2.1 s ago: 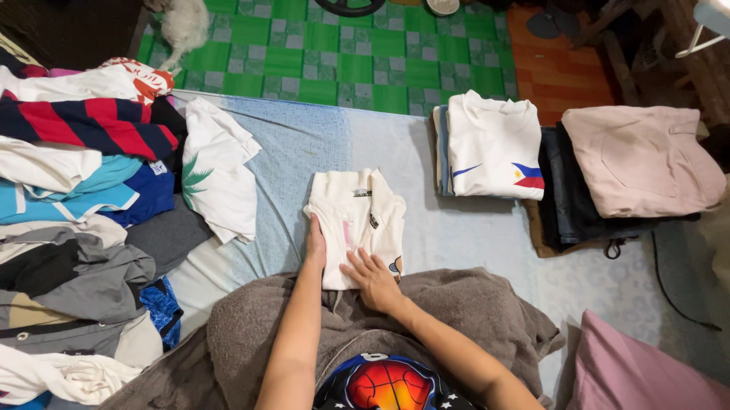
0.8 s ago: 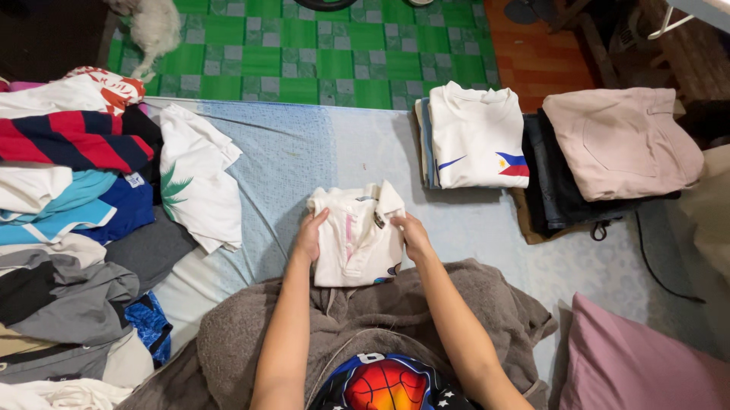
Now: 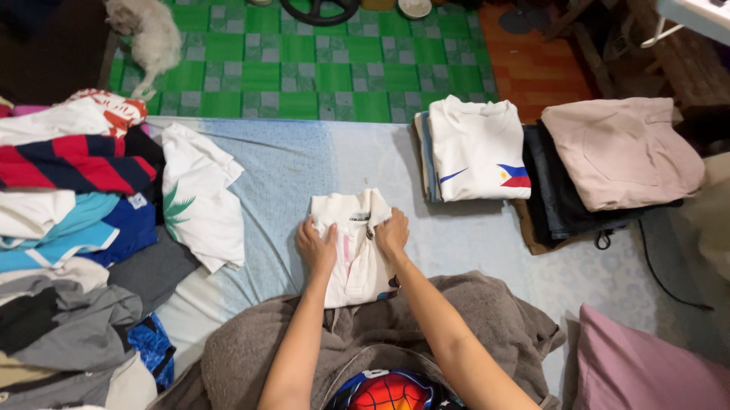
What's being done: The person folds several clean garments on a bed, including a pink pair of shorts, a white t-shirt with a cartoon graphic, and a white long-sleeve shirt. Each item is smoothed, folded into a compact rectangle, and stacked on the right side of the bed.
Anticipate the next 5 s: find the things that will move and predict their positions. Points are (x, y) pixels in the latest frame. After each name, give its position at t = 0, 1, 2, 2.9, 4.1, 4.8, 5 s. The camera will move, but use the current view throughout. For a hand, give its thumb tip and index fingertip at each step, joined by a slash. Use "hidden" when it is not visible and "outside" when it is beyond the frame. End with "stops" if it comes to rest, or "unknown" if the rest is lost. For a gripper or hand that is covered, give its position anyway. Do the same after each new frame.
cream polo shirt with pink placket: (354, 248) (419, 194) (484, 146) (481, 140) stops
left hand: (335, 226)/(309, 217) (399, 190)/(383, 155) (461, 150)/(443, 128) (505, 168)/(500, 140) (168, 233)/(139, 216) outside outside
right hand: (379, 218)/(389, 211) (456, 183)/(461, 164) (535, 161)/(542, 155) (506, 151)/(508, 131) (358, 255)/(352, 238) (302, 264)/(291, 246) (288, 263)/(277, 245)

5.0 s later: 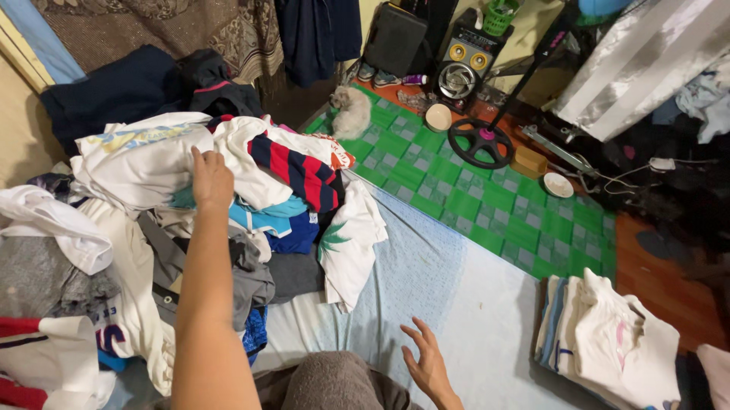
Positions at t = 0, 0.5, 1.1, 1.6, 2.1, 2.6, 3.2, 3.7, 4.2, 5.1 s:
white t-shirt with 45 print: (139, 163) (145, 156) (152, 158) (158, 154) (212, 250) (356, 340) outside (552, 352) (481, 360) (496, 363)
left hand: (223, 175)/(218, 167) (213, 172)/(210, 166) (237, 178)/(233, 170) (218, 159)/(221, 161) (342, 287)/(345, 280) (458, 407)/(467, 385) (380, 304)/(383, 298) (357, 278)/(375, 273) (352, 315)/(343, 294) (349, 295)/(343, 293)
right hand: (404, 349)/(404, 327) (402, 347)/(401, 325) (379, 311)/(373, 292) (370, 302)/(370, 276) (330, 273)/(324, 256) (423, 340)/(421, 338) outside outside outside outside

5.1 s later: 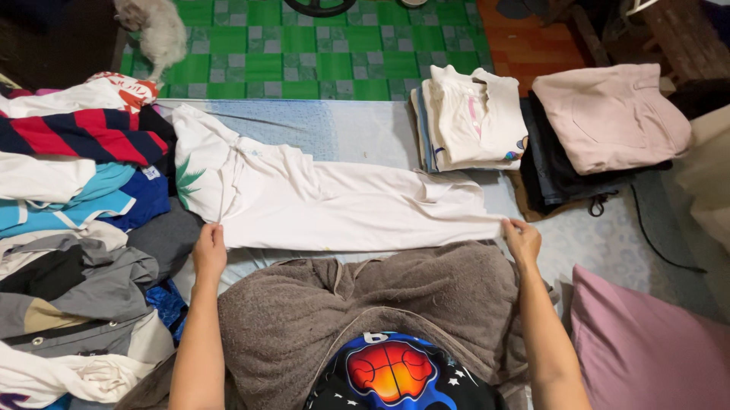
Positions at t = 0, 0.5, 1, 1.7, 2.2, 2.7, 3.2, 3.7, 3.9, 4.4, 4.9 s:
white t-shirt with 45 print: (354, 205) (358, 211) (359, 202) (351, 222) (350, 228) (351, 213) (346, 226) (307, 110) (306, 89) (307, 163) (312, 207)
left hand: (222, 226)/(220, 228) (236, 238)/(232, 238) (208, 189)/(210, 184) (162, 177)/(166, 172) (163, 227)/(169, 208) (189, 193)/(184, 192) (205, 227)/(211, 226) (47, 37)/(53, 38) (27, 51)/(33, 45) (130, 205)/(127, 209) (204, 315)/(206, 307)
right hand: (505, 219)/(507, 220) (503, 220)/(504, 215) (527, 199)/(523, 191) (568, 163)/(565, 157) (547, 174)/(548, 162) (513, 167)/(519, 163) (493, 208)/(487, 213) (537, 33)/(530, 29) (538, 31)/(532, 24) (482, 141)/(471, 140) (463, 223)/(455, 226)

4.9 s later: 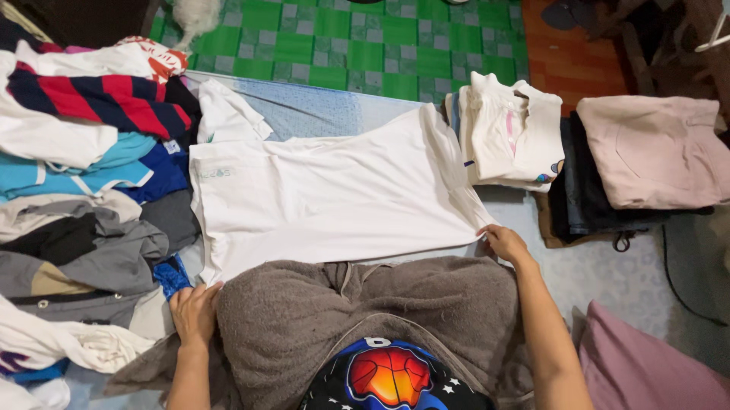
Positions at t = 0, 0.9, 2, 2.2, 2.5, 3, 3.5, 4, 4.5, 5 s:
left hand: (218, 293)/(220, 285) (333, 236)/(337, 213) (353, 238)/(334, 205) (343, 236)/(323, 203) (320, 243)/(297, 202) (240, 200)/(213, 173) (222, 185)/(206, 173) (203, 232)/(204, 218) (224, 275)/(230, 272) (217, 230)/(214, 243)
right hand: (489, 235)/(480, 236) (378, 226)/(367, 208) (403, 222)/(405, 195) (341, 246)/(336, 220) (334, 244)/(331, 218) (303, 192)/(300, 174) (278, 178)/(277, 170) (287, 212)/(283, 207) (296, 257)/(296, 256) (300, 210)/(311, 213)

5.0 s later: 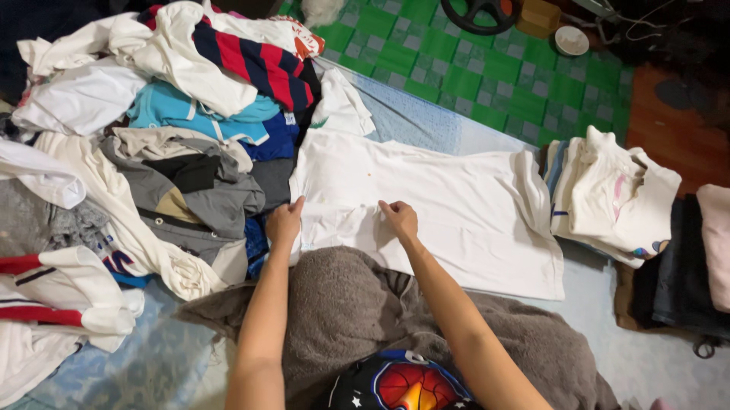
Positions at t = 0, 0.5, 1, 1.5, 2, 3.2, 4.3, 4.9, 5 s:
white t-shirt with 45 print: (424, 213) (425, 214) (424, 208) (421, 209) (421, 209) (426, 218) (429, 185) (419, 214) (410, 216)
left hand: (302, 201)/(294, 212) (303, 201)/(298, 206) (304, 201)/(297, 195) (334, 223)/(320, 196) (335, 223)/(320, 192) (388, 158)/(386, 151) (350, 71)/(347, 58) (320, 222)/(335, 207) (314, 239)/(331, 217)
right hand: (381, 204)/(388, 210) (378, 208)/(383, 207) (385, 204)/(393, 196) (359, 232)/(365, 205) (363, 231)/(368, 205) (524, 152)/(520, 142) (560, 154)/(566, 155) (557, 240)/(546, 229) (551, 253)/(538, 242)

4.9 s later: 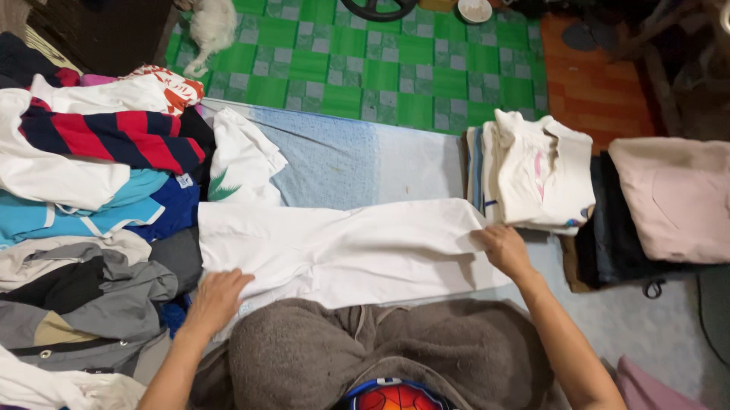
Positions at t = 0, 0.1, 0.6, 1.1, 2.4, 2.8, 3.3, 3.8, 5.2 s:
white t-shirt with 45 print: (348, 253) (342, 255) (350, 257) (346, 254) (355, 251) (354, 249) (343, 256) (343, 256) (335, 268)
left hand: (241, 297)/(253, 276) (241, 315)/(254, 286) (246, 317)/(253, 307) (316, 268)/(308, 266) (445, 251)/(424, 212) (460, 237)/(461, 213) (446, 233)/(449, 209) (416, 244)/(410, 215) (206, 324)/(218, 303)
right hand: (488, 242)/(475, 233) (487, 254)/(473, 245) (489, 237)/(490, 233) (462, 229)/(463, 246) (493, 196)/(503, 177) (504, 219)/(501, 197) (450, 231)/(458, 209) (439, 225)/(454, 201) (306, 276)/(298, 271)

